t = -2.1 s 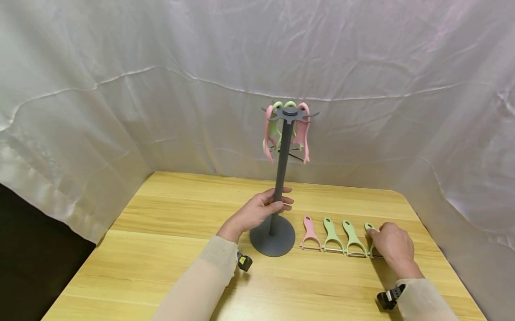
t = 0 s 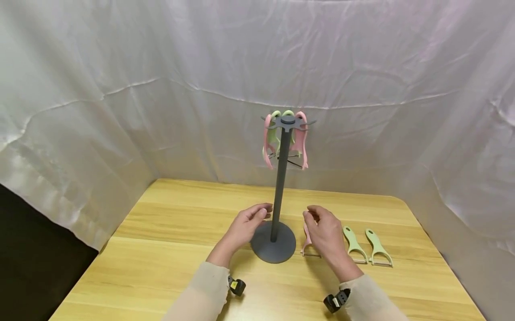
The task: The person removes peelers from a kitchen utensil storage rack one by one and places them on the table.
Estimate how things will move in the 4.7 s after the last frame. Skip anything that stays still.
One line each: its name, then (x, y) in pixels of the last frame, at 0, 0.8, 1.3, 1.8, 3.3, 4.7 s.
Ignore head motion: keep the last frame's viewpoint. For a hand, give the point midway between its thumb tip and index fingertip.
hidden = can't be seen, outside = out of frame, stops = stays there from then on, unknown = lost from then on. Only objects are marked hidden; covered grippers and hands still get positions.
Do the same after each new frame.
left hand: (271, 208) (254, 210) (249, 207) (248, 205) (254, 155) (270, 138)
right hand: (307, 210) (277, 201) (274, 202) (272, 205) stops

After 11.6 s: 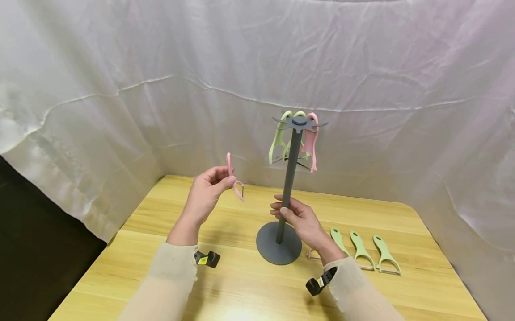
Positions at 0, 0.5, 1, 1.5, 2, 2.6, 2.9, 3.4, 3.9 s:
pink peeler: (233, 177) (229, 192) (227, 212) (230, 223) (235, 228) (238, 228) stops
left hand: (237, 175) (234, 192) (230, 211) (231, 224) (237, 226) (240, 226) stops

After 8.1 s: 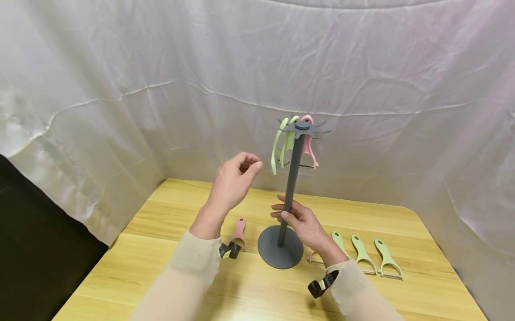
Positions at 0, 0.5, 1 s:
left hand: (262, 163) (265, 160) (275, 148)

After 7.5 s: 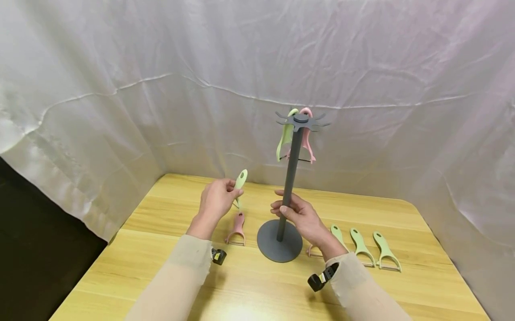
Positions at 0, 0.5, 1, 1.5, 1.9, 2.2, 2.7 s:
green peeler: (239, 187) (228, 198) (222, 205) (219, 216) (219, 219) stops
left hand: (242, 188) (231, 198) (223, 207) (221, 218) (221, 222) stops

